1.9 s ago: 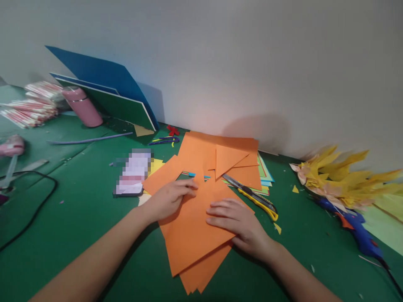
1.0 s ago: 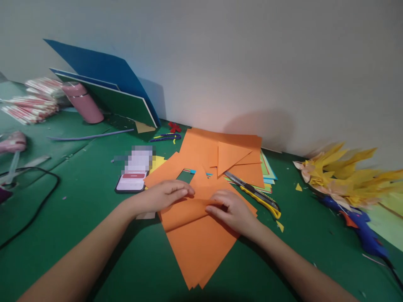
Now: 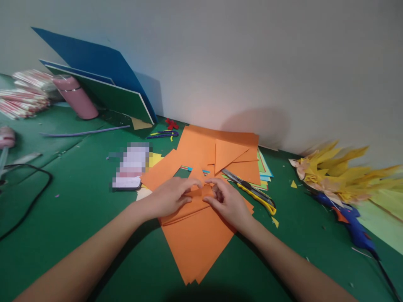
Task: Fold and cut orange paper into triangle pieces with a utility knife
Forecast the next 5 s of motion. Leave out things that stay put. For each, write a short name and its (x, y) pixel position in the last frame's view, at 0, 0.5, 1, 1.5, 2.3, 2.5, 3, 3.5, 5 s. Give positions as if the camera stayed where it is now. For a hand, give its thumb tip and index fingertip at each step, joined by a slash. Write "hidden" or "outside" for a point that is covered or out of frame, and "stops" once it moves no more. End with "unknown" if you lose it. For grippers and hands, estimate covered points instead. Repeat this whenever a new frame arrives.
orange paper sheet, folded into a triangle: (196, 196) (199, 194) (201, 192) (201, 193) (200, 192) (200, 192) (199, 188) (199, 185) (203, 191)
yellow and black utility knife: (253, 192) (253, 192) (253, 192) (253, 192) (253, 192) (253, 192) (253, 192) (253, 192) (241, 188)
left hand: (189, 197)/(199, 191) (190, 198)/(193, 202) (190, 198)/(193, 202) (192, 203)/(194, 203) (191, 203)/(194, 202) (190, 203)/(194, 202) (192, 203)/(194, 202) (188, 200)/(194, 202) (192, 200)/(190, 212)
right hand: (205, 195)/(204, 184) (209, 197)/(206, 184) (211, 198)/(207, 182) (211, 198)/(209, 184) (209, 204)/(205, 209) (210, 210)/(202, 211) (197, 220)/(186, 219) (191, 227)/(168, 225) (250, 194)/(236, 183)

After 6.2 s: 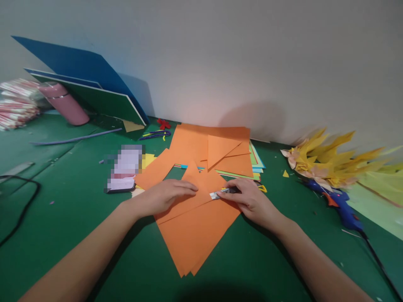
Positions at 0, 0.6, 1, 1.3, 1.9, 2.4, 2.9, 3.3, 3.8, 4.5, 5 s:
orange paper sheet, folded into a triangle: (196, 185) (198, 186) (198, 185) (198, 185) (196, 184) (196, 184) (196, 183) (196, 183) (196, 185) (196, 191) (200, 193)
yellow and black utility knife: (237, 191) (236, 197) (232, 200) (228, 202) (214, 209) (204, 215) (199, 219) (198, 220) (199, 224) (237, 177) (246, 178)
left hand: (180, 192)/(197, 196) (183, 193)/(199, 197) (182, 193)/(199, 198) (184, 193)/(199, 198) (185, 195)/(199, 198) (185, 196)/(199, 198) (186, 196)/(198, 199) (187, 195)/(198, 198) (187, 198)/(198, 199) (188, 211)/(192, 177) (186, 212)/(201, 186)
right hand: (229, 194)/(215, 195) (234, 200)/(218, 199) (231, 203)/(214, 202) (226, 205)/(210, 205) (217, 214)/(199, 211) (207, 218)/(190, 216) (198, 221)/(185, 218) (198, 222)/(185, 219) (207, 227)/(189, 224) (240, 181)/(228, 174) (211, 192)/(203, 173)

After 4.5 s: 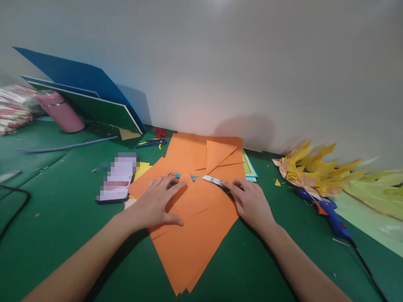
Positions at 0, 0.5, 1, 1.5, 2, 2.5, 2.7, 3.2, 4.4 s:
orange paper sheet, folded into a triangle: (191, 201) (195, 203) (201, 198) (217, 162) (224, 161) stops
yellow and black utility knife: (231, 187) (239, 189) (239, 189) (239, 189) (239, 189) (239, 189) (242, 189) stops
orange paper sheet: (193, 238) (193, 238) (193, 238) (193, 238) (193, 238) (193, 229) stops
orange paper offcut strip: hidden hidden (173, 215) (155, 183) (147, 182) (150, 184) stops
left hand: (183, 222)/(188, 186) (181, 223)/(196, 196) (178, 208)/(191, 202) (152, 174)/(162, 175) (178, 189)/(181, 184) (190, 222)/(196, 203) (190, 222)/(198, 206) (189, 223)/(194, 202) (189, 221)/(195, 202)
right hand: (235, 190)/(223, 184) (206, 202)/(198, 183) (211, 196)/(214, 182) (235, 178)/(234, 171) (206, 207)/(201, 186) (210, 201)/(206, 183) (220, 193)/(215, 185) (211, 202)/(206, 184) (216, 205)/(201, 185)

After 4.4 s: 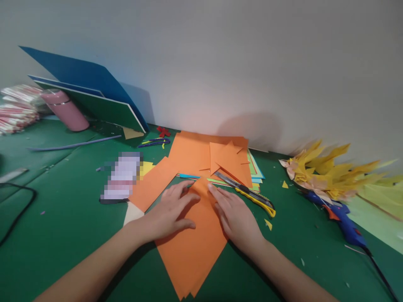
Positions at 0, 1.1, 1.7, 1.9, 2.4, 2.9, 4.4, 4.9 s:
orange paper sheet: (198, 233) (204, 215) (198, 233) (195, 233) (204, 234) (201, 227) (206, 229) (206, 229)
left hand: (192, 222)/(198, 203) (190, 206)/(192, 185) (197, 193)/(199, 192) (199, 201)/(199, 192) (196, 197)/(196, 186) (197, 203)/(189, 183) (199, 211)/(190, 193) (200, 211)/(190, 198)
right hand: (221, 206)/(205, 186) (227, 192)/(238, 176) (203, 225)/(197, 194) (194, 245)/(190, 200) (219, 200)/(205, 182) (201, 204)/(199, 206) (203, 204)/(198, 198) (202, 204)/(199, 199)

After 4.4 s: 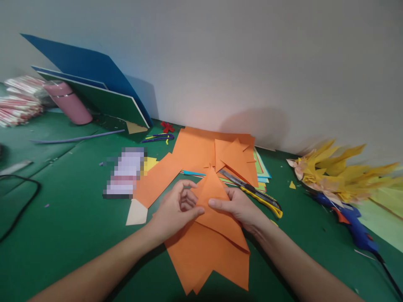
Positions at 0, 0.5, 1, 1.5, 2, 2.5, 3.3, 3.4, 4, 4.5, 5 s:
orange paper sheet: (215, 230) (215, 230) (215, 230) (215, 230) (217, 232) (218, 238) (219, 241) (218, 241) (219, 241) (213, 237) (207, 232)
left hand: (204, 209)/(195, 190) (204, 209)/(194, 196) (204, 209)/(192, 199) (205, 209)/(193, 199) (203, 211)/(207, 206) (200, 219)/(214, 198) (201, 224)/(213, 204) (202, 224)/(213, 204) (202, 224)/(213, 202) (195, 213)/(202, 196) (193, 204)/(198, 192)
right hand: (209, 203)/(203, 196) (208, 202)/(204, 196) (210, 202)/(204, 196) (209, 202)/(204, 196) (211, 193)/(209, 198) (212, 191)/(214, 196) (213, 189)/(218, 195) (214, 188)/(218, 195) (213, 188)/(218, 196) (206, 197)/(211, 182) (202, 210)/(191, 215)

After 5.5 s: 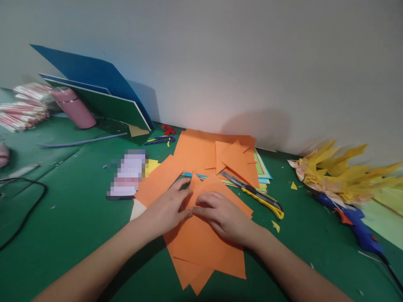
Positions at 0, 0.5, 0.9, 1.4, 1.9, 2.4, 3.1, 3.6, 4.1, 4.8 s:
orange paper sheet: (207, 232) (207, 231) (207, 230) (207, 230) (207, 229) (208, 229) (209, 228) (210, 228) (208, 232) (215, 246)
left hand: (190, 209)/(194, 199) (187, 209)/(191, 201) (187, 212)/(195, 195) (186, 210)/(195, 198) (187, 212)/(196, 196) (187, 211)/(194, 198) (188, 210)/(195, 195) (187, 210)/(193, 196) (191, 211)/(192, 189) (198, 202)/(185, 210)
right hand: (202, 212)/(188, 215) (202, 210)/(190, 211) (200, 202)/(188, 191) (198, 200)/(189, 193) (200, 195)/(190, 186) (218, 208)/(210, 213) (230, 220)/(227, 226) (236, 241)/(230, 226) (218, 213)/(217, 205) (194, 194)/(200, 195)

